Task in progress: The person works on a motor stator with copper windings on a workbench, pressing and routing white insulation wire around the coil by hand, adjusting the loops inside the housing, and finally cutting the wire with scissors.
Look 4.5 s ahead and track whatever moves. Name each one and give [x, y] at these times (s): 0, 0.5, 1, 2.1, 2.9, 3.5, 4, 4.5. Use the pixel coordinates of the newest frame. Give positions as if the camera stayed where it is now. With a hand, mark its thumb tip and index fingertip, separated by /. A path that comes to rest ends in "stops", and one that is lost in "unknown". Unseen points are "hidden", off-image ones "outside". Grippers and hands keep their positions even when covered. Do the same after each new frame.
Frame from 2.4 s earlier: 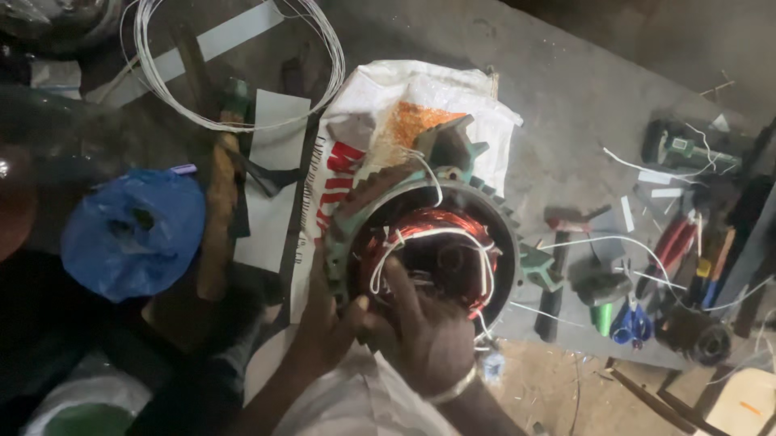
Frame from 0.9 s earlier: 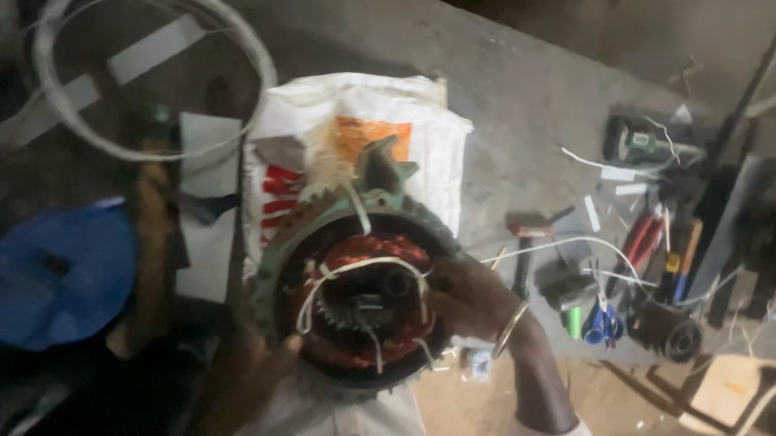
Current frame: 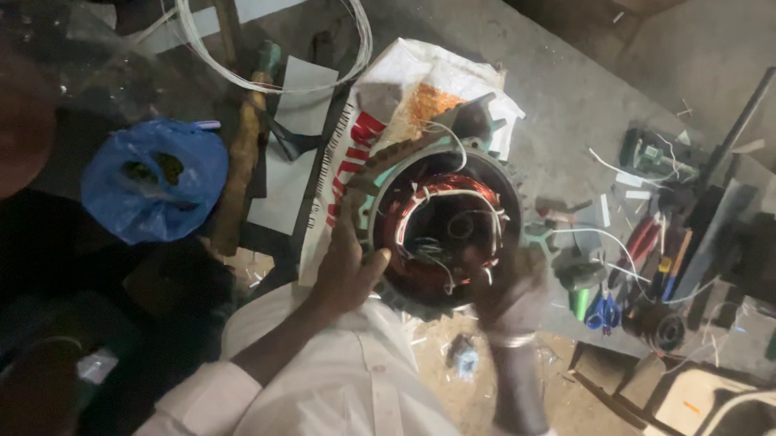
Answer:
left hand: [385, 255]/[345, 196] [387, 256]/[346, 194] [380, 261]/[346, 198] [376, 265]/[343, 199] [385, 269]/[349, 201] [384, 268]/[349, 203] [265, 53]/outside outside
right hand: [465, 250]/[487, 238] [377, 318]/[400, 272] [371, 315]/[393, 270] [380, 320]/[396, 281] [374, 317]/[396, 278] [372, 317]/[397, 279] [384, 319]/[398, 277] [388, 313]/[403, 281]

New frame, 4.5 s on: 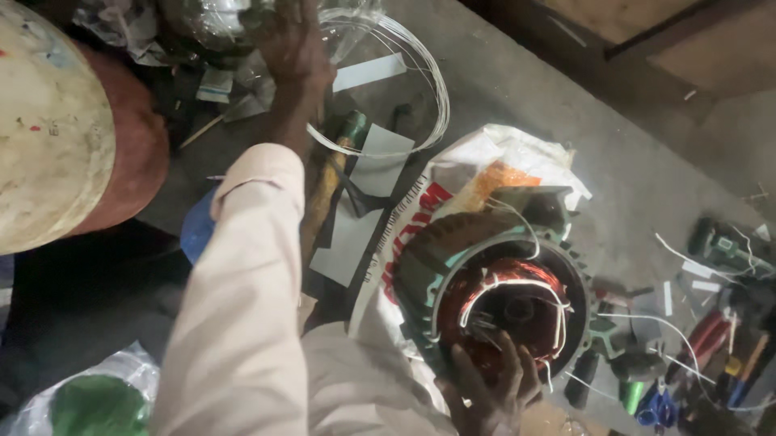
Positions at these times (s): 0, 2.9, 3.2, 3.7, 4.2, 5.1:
green motor stator with copper windings: [503, 305] [511, 289] [500, 299] [492, 299] [480, 299] [491, 307]
clear plastic bottle: [343, 24] [356, 41] stops
left hand: [327, 59]/outside outside [460, 321]/[443, 263] [438, 331]/[414, 255] [418, 333]/[396, 261] [440, 340]/[408, 263]
right hand: [437, 381]/[457, 351] [430, 355]/[454, 330] [427, 384]/[455, 350] [424, 382]/[451, 345] [428, 385]/[452, 346] [455, 335]/[497, 281]

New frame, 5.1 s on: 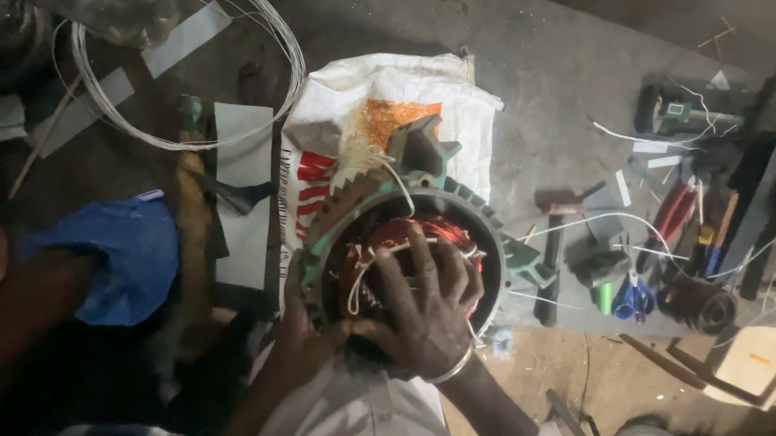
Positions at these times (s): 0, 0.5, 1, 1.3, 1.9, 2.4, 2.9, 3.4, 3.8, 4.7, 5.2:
green motor stator with copper windings: [406, 269] [393, 278] [387, 281] [386, 274] [410, 256] [417, 257] [416, 247] [416, 241] [415, 241] [412, 244] [416, 254]
left hand: [352, 324]/[301, 252] [339, 331]/[297, 262] [326, 332]/[283, 267] [335, 326]/[289, 258] [349, 312]/[303, 237] [350, 305]/[314, 232] [357, 295]/[317, 220] [350, 288]/[316, 217] [352, 291]/[317, 213] [351, 296]/[315, 216] [355, 297]/[323, 225]
right hand: [348, 324]/[381, 251] [452, 266]/[468, 230] [469, 269]/[498, 224] [432, 254]/[478, 209] [440, 257]/[492, 206] [352, 369]/[370, 327] [345, 347]/[364, 316] [354, 334]/[366, 315] [358, 334]/[366, 312] [347, 346]/[364, 314] [331, 373]/[364, 325]

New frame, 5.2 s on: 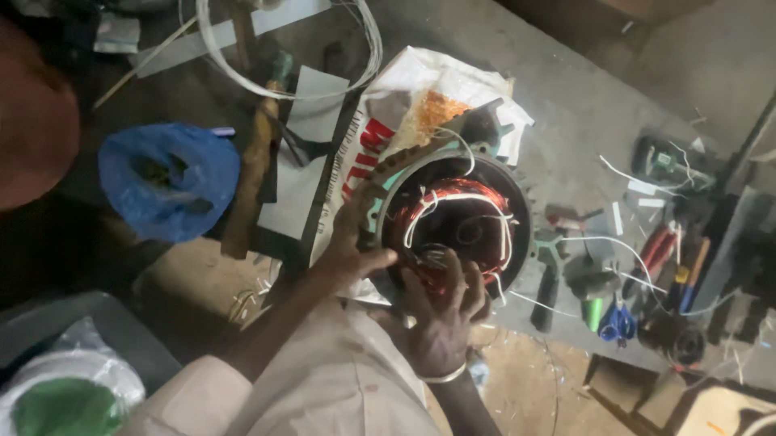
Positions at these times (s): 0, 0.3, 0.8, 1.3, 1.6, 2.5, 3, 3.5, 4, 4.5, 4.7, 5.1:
green motor stator with copper windings: [449, 230] [451, 229] [450, 229] [448, 231] [442, 234] [441, 237] [449, 231] [448, 227] [443, 233] [437, 241] [439, 237] [456, 234]
left hand: [392, 256]/[374, 188] [397, 266]/[367, 188] [393, 267]/[362, 187] [389, 271]/[360, 192] [385, 274]/[357, 195] [387, 269]/[361, 191] [396, 263]/[390, 192] [395, 264]/[375, 183] [388, 272]/[360, 194] [383, 270]/[360, 190] [386, 268]/[364, 186] [398, 258]/[390, 187]
right hand: [370, 311]/[406, 272] [371, 301]/[407, 273] [376, 306]/[407, 272] [416, 244]/[445, 196] [462, 227]/[475, 194] [476, 223]/[499, 218] [446, 264]/[472, 245] [381, 301]/[419, 253] [445, 218]/[470, 186] [486, 235]/[505, 222] [475, 227]/[501, 218] [495, 217]/[508, 213]

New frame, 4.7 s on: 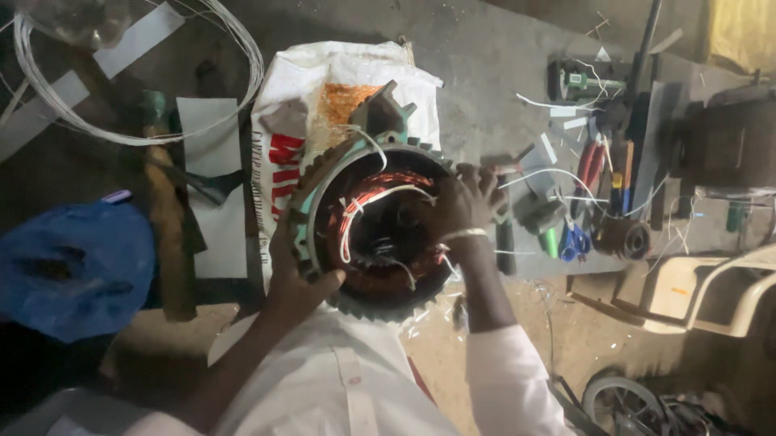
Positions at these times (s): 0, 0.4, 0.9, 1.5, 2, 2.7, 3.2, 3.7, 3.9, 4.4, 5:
green motor stator with copper windings: [382, 228] [397, 220] [392, 223] [380, 224] [381, 228] [387, 226] [389, 221] [380, 226] [378, 228] [379, 228] [386, 222]
left hand: [340, 276]/[290, 205] [346, 266]/[312, 202] [350, 265]/[305, 195] [345, 270]/[309, 202] [338, 278]/[294, 206] stops
right hand: [415, 205]/[438, 188] [432, 188]/[444, 180] [399, 253]/[421, 228] [339, 253]/[361, 195] [454, 180]/[443, 176] [416, 197]/[438, 183] [356, 299]/[364, 263] [342, 259]/[353, 202] [370, 229]/[385, 178] [458, 180]/[442, 181] [352, 308]/[361, 269]

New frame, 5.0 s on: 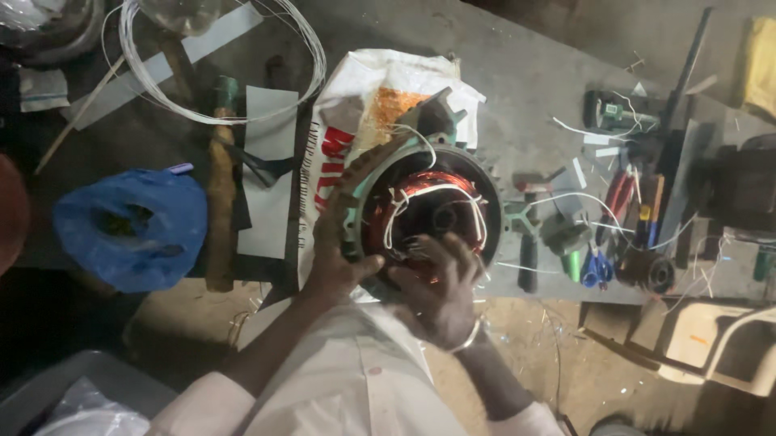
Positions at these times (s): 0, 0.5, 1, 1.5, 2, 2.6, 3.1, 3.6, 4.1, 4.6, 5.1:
green motor stator with copper windings: [424, 222] [421, 224] [413, 235] [410, 231] [425, 224] [420, 226] [423, 225] [420, 227] [413, 229] [417, 228] [424, 220]
left hand: [379, 262]/[341, 194] [377, 268]/[335, 200] [368, 278]/[328, 208] [370, 274]/[328, 203] [380, 267]/[339, 195] [378, 272]/[332, 204] [376, 271]/[334, 204] [374, 270]/[331, 204] [370, 266]/[336, 196] [376, 263]/[340, 200] [385, 252]/[354, 188]
right hand: [386, 297]/[397, 262] [388, 246]/[404, 195] [492, 192]/[475, 192] [445, 216]/[469, 203] [391, 282]/[423, 251] [400, 261]/[411, 227] [385, 293]/[391, 267] [404, 239]/[417, 193] [437, 196]/[440, 170] [450, 208]/[467, 194] [460, 200]/[483, 173]

